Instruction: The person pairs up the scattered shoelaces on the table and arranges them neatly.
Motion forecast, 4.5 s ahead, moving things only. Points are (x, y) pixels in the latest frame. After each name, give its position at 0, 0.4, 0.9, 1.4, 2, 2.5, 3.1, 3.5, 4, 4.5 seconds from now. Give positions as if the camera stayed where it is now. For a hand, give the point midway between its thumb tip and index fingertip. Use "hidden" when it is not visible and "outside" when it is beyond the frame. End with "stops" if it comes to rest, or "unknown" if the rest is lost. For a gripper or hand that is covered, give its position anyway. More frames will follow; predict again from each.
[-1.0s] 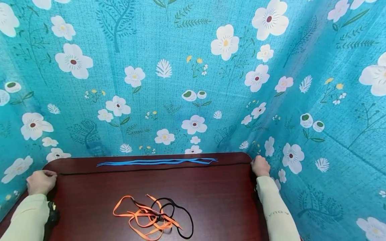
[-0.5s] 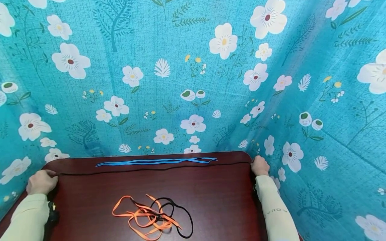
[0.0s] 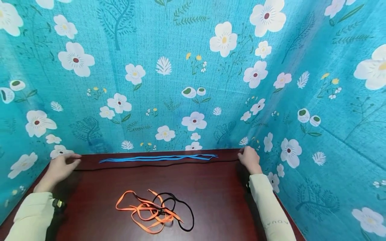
black shoelace: (176, 205) (176, 205) (176, 205) (170, 202) (170, 190) (172, 183) (168, 173) (166, 163) (165, 160) (169, 158)
left hand: (83, 159) (125, 166) (150, 173) (163, 180) (174, 191) (170, 183) (148, 168) (133, 163) (115, 160) (101, 160)
right hand: (243, 154) (209, 166) (188, 200) (183, 200) (174, 187) (181, 187) (195, 180) (207, 172) (223, 163) (243, 157)

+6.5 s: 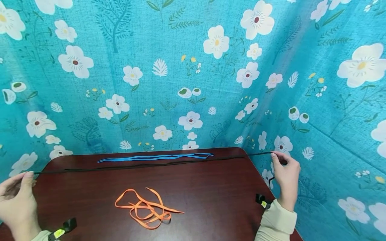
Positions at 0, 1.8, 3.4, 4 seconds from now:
black shoelace: (159, 164) (148, 167) (152, 163) (152, 171)
left hand: (28, 171) outside unknown
right hand: (276, 153) (276, 173) (260, 160) (257, 161)

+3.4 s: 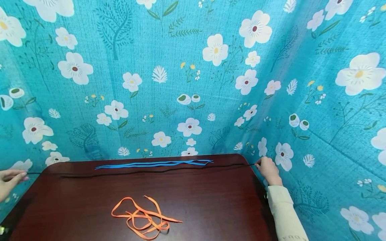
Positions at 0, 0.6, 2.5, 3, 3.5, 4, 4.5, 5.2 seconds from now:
black shoelace: (151, 169) (150, 178) (151, 174) stops
orange shoelace: (138, 212) (138, 212) (138, 212) (138, 212) (138, 212) (138, 212) (157, 215) (163, 200)
right hand: (259, 166) (256, 167) (251, 170) (249, 167) (223, 168) (178, 206) (170, 224) (171, 205)

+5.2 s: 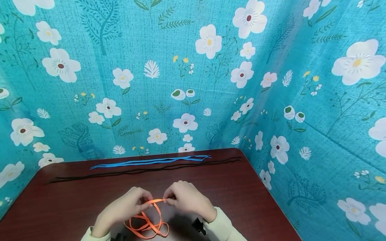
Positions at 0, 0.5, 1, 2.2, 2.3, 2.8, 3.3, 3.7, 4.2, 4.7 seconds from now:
orange shoelace: (156, 201) (153, 184) (153, 176) (161, 169) (159, 168) (156, 164) (156, 169) (153, 168) stops
left hand: (156, 208) (139, 193) (118, 186) (73, 177) (71, 175) (60, 174) (58, 172) (59, 176) (66, 173) (76, 174)
right hand: (167, 203) (191, 178) (219, 162) (252, 152) (253, 152) (256, 155) (254, 153) (247, 154) (237, 157) (232, 159)

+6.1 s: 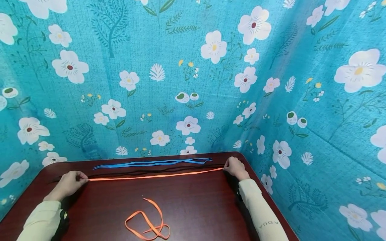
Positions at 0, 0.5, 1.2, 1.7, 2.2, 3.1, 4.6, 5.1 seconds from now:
orange shoelace: (148, 224) (148, 224) (148, 224) (148, 224) (148, 224) (149, 221) (163, 208) (177, 199)
left hand: (88, 181) (90, 181) (89, 184) (96, 188) (129, 192) (148, 197) (163, 199) (150, 185)
right hand: (228, 170) (228, 170) (228, 172) (221, 174) (172, 205) (160, 212) (165, 195) (174, 189)

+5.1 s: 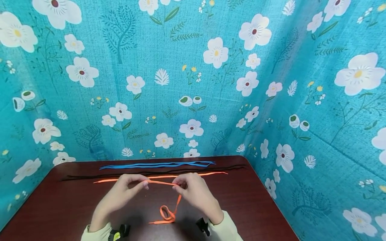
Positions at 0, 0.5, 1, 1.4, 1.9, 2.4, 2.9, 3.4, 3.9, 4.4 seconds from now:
orange shoelace: (179, 199) (185, 174) (179, 170) (172, 170) (170, 172) (167, 174) (165, 177) (166, 170) (165, 170) (162, 177)
left hand: (152, 184) (136, 169) (124, 170) (115, 169) (101, 167) (90, 169) (80, 171) (84, 166) (89, 172) (91, 179)
right hand: (175, 188) (192, 177) (210, 171) (221, 171) (236, 176) (246, 178) (251, 179) (253, 171) (246, 170) (239, 174)

